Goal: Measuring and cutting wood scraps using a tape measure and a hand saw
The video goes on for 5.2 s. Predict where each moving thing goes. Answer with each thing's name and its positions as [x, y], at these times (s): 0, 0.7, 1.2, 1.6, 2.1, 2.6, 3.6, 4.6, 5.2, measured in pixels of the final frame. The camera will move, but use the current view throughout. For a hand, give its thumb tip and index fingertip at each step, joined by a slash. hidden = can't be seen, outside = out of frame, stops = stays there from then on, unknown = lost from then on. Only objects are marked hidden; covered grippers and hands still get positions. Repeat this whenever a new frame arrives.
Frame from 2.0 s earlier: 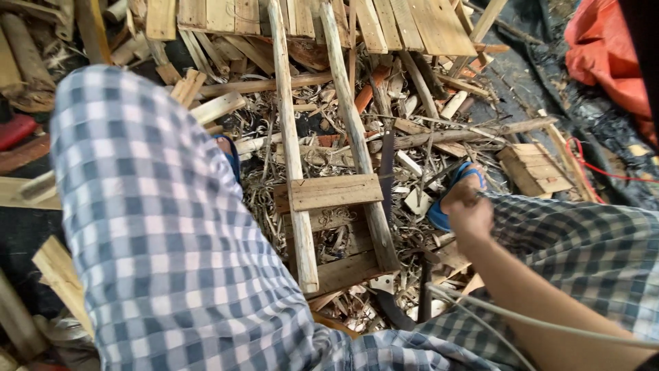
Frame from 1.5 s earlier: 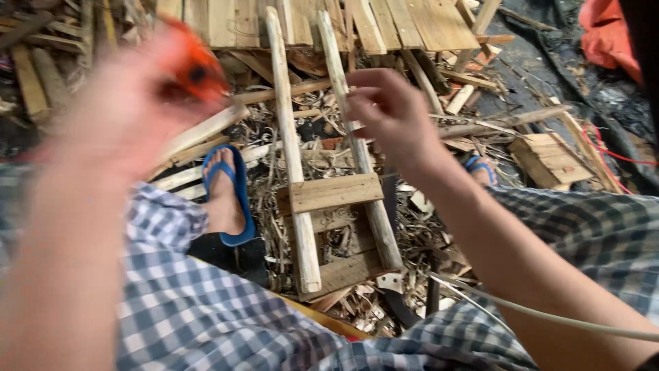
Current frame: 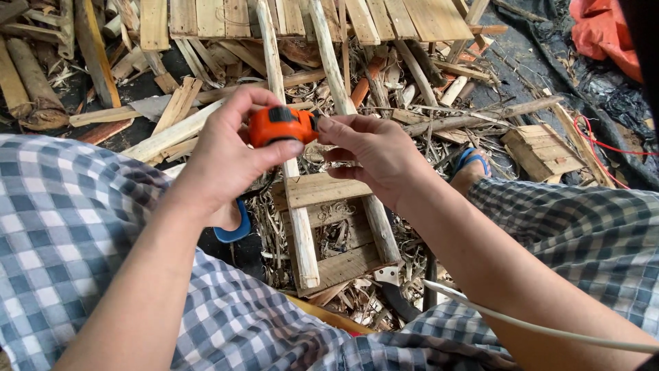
orange tape measure: [280, 127] [240, 163] [222, 129] [254, 140] [295, 135] [297, 137] [294, 146] [292, 162] [293, 168]
left hand: [297, 151]/[283, 109] [249, 189]/[249, 147] [215, 148]/[238, 118] [265, 157]/[264, 137] [299, 147]/[303, 136] [298, 149]/[305, 136] [293, 159]/[300, 145] [278, 171]/[299, 159] [279, 174]/[299, 162]
right hand: [327, 126]/[324, 130] [369, 163]/[364, 174] [356, 280]/[358, 279] [311, 310]/[311, 311] [313, 298]/[310, 298] [312, 295]/[307, 298] [310, 290]/[305, 297] stops

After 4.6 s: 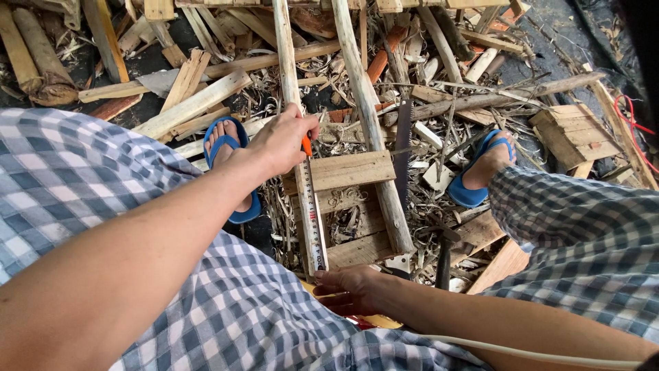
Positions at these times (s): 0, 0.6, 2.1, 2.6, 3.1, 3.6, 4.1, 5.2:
left hand: [291, 153]/[313, 141] [292, 156]/[313, 145] [291, 156]/[313, 143] [289, 157]/[313, 144] [287, 156]/[314, 143] [289, 158]/[315, 145] [289, 158]/[316, 145] [303, 180]/[314, 148]

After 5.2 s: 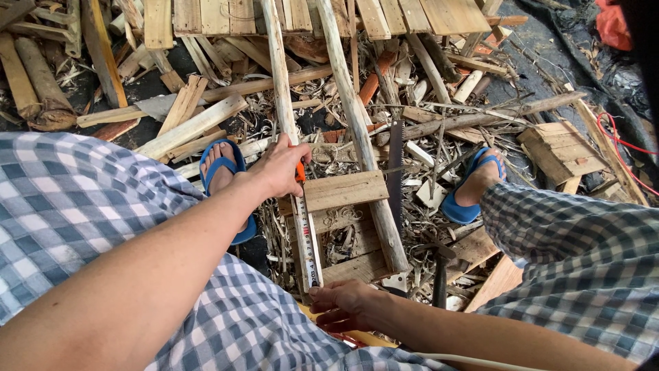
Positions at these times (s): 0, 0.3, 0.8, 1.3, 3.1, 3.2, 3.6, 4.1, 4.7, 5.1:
left hand: [296, 196]/[307, 164] [298, 191]/[307, 162] [289, 177]/[308, 162] [291, 184]/[301, 170] unknown
right hand: [313, 292]/[312, 302] [313, 292]/[313, 303] [312, 292]/[313, 303] [317, 301]/[318, 310] [382, 229]/[379, 221] [380, 233]/[379, 217] [368, 214]/[383, 185] [359, 229]/[378, 190] [364, 231]/[380, 192] [365, 231]/[380, 192]

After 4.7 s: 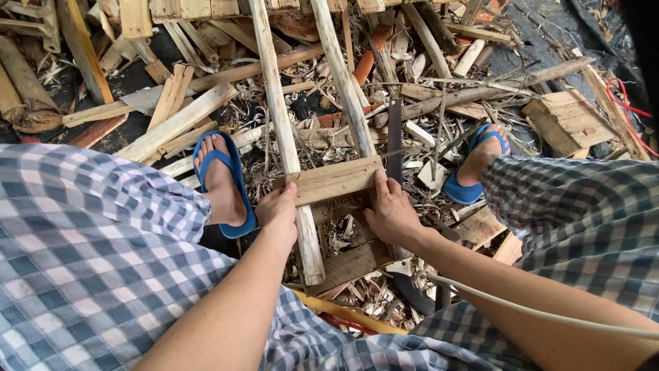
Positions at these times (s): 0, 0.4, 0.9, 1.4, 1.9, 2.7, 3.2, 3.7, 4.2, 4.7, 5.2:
claw hammer with black handle: [443, 293] [443, 293] [443, 293] [443, 293] [452, 279] [417, 198] [345, 232] [343, 230] [356, 215] stops
short flat wooden slat: [335, 180] [333, 179] [334, 180] [334, 178] [335, 177] [337, 190] [332, 188] stops
left hand: [294, 183]/[287, 190] [297, 183]/[288, 190] [301, 185]/[294, 193] [294, 184]/[289, 191] [291, 184]/[285, 191] [302, 193]/[295, 202] [305, 194]/[298, 201] stops
right hand: [365, 212]/[379, 172] [366, 212]/[379, 172] [369, 199]/[381, 167] [464, 227]/[469, 230] [446, 261]/[446, 264] [392, 147]/[394, 161] [343, 174]/[339, 188] [338, 179]/[335, 192] [331, 169]/[336, 177] stops

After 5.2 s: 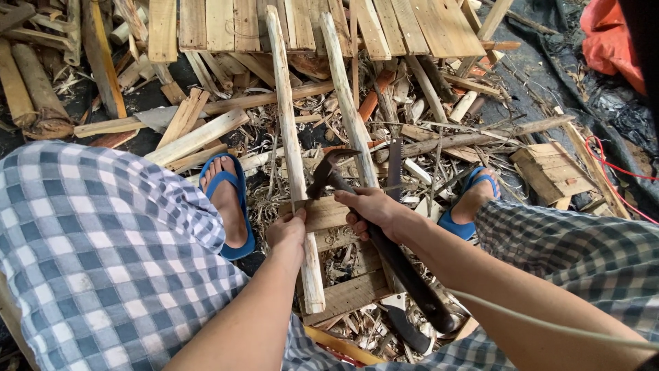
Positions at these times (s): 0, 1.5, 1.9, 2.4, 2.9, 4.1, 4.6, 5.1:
claw hammer with black handle: [382, 242] [448, 274] [436, 271] [390, 264] [369, 271] [364, 272] [364, 276] [372, 256]
right hand: [339, 192]/[344, 198] [433, 206]/[432, 221] [418, 207]/[420, 220] [361, 204]/[363, 206] [333, 220]/[338, 212] [329, 224]/[333, 216] [328, 227]/[332, 221] [341, 199]/[343, 204]

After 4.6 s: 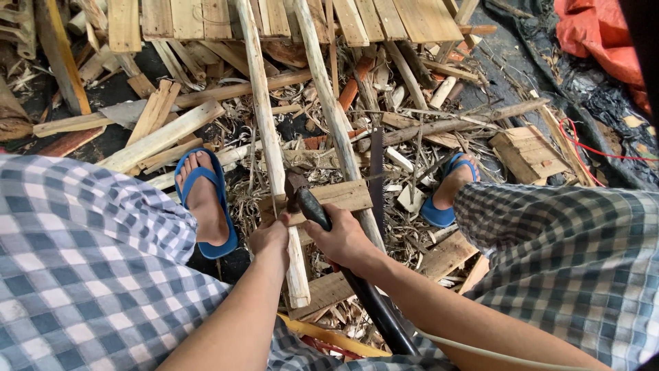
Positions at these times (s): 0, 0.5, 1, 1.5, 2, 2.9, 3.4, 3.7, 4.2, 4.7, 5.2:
claw hammer with black handle: [350, 270] [357, 250] [360, 246] [358, 245] [355, 250] [348, 254] [348, 264] stops
right hand: [312, 222]/[315, 216] [324, 193]/[326, 198] [320, 191]/[320, 196] [308, 206]/[313, 187] [303, 207]/[310, 184] [305, 209]/[313, 186] [304, 217]/[314, 195] [302, 219]/[311, 198] [308, 205]/[319, 182] [317, 205]/[322, 202] [314, 204]/[317, 203]

